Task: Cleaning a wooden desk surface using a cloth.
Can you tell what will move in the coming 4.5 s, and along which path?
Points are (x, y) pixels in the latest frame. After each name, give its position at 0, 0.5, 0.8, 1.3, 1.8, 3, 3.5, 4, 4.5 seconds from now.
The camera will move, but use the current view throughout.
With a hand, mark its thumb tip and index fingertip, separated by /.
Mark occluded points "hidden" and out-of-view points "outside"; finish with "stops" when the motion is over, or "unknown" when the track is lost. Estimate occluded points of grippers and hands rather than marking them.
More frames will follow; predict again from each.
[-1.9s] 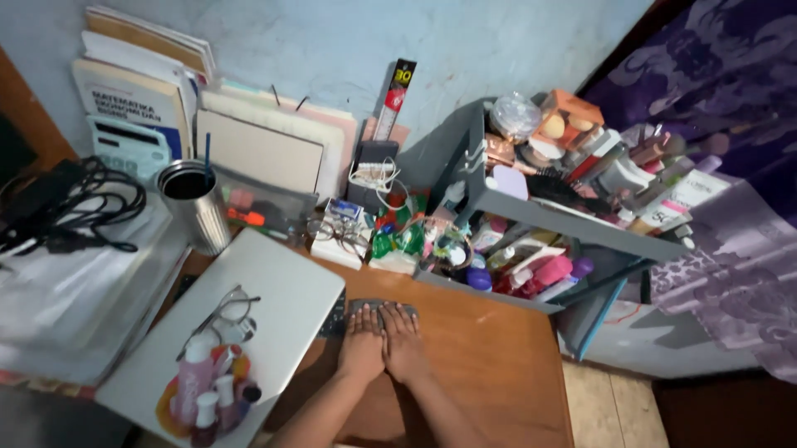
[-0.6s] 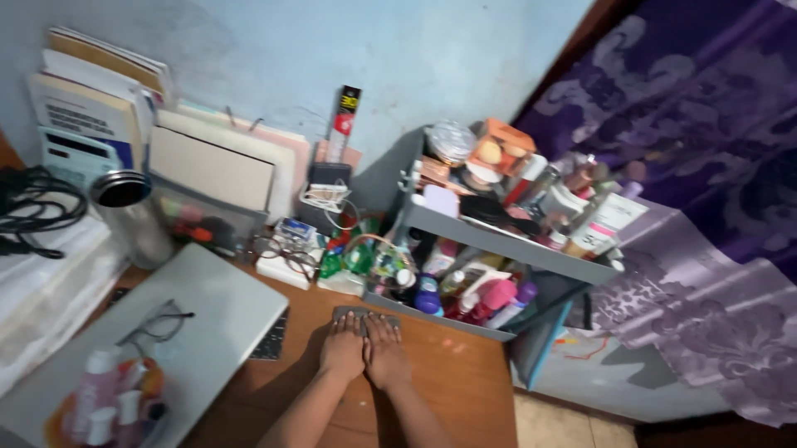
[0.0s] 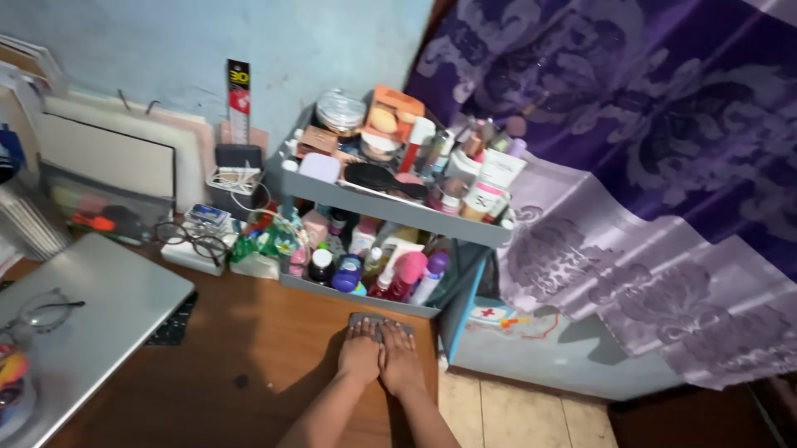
dark gray cloth: (380, 326) (405, 358) (403, 368) (384, 355) (319, 325) (252, 309) (232, 295) (229, 307) (223, 301)
left hand: (381, 345)/(371, 323) (398, 382)/(393, 355) (395, 396)/(392, 368) (374, 376)/(375, 350) (308, 345)/(311, 320) (181, 354)/(179, 325) (190, 360)/(185, 327) (187, 354)/(182, 323) (176, 357)/(177, 324)
right hand: (380, 346)/(383, 324) (404, 383)/(407, 356) (399, 395)/(404, 367) (375, 377)/(386, 350) (307, 343)/(319, 318) (224, 336)/(231, 309) (213, 320)/(206, 307) (210, 333)/(201, 319) (203, 320)/(196, 305)

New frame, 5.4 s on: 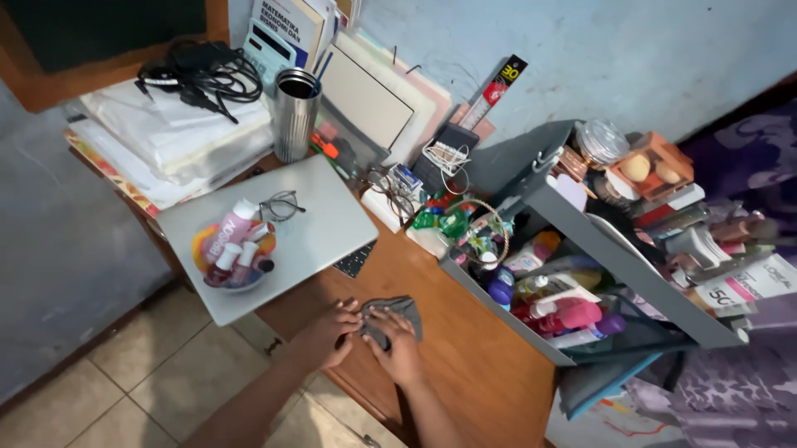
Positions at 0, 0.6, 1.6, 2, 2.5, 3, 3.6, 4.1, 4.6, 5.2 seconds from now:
dark gray cloth: (391, 317) (410, 367) outside outside (514, 418) (522, 366) (504, 427) (509, 399) (510, 357) (505, 354)
left hand: (351, 332)/(358, 323) (377, 380)/(376, 372) outside outside outside/(528, 418) (519, 394)/(531, 364) outside/(512, 430) (500, 434)/(516, 401) (506, 386)/(520, 354) (500, 381)/(514, 352)
right hand: (366, 336)/(369, 318) (400, 388)/(393, 375) outside outside (523, 438)/(527, 414) (531, 381)/(535, 363) outside/(518, 429) (511, 423)/(517, 397) (513, 373)/(519, 351) (509, 372)/(515, 351)

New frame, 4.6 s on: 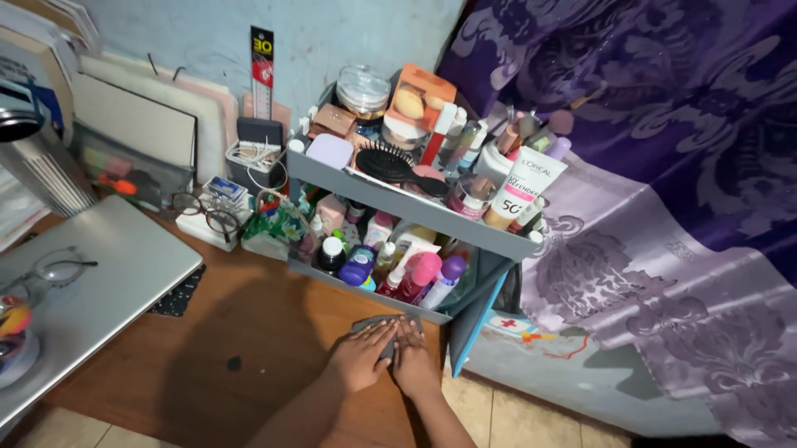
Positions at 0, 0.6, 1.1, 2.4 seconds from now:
dark gray cloth: (387, 330) (386, 329) (371, 353) (328, 396)
left hand: (388, 361)/(394, 323) (386, 358)/(393, 323) (365, 382)/(378, 345) (315, 427)/(335, 393)
right hand: (397, 344)/(398, 320) (395, 344)/(397, 321) (379, 370)/(383, 344) (329, 419)/(343, 392)

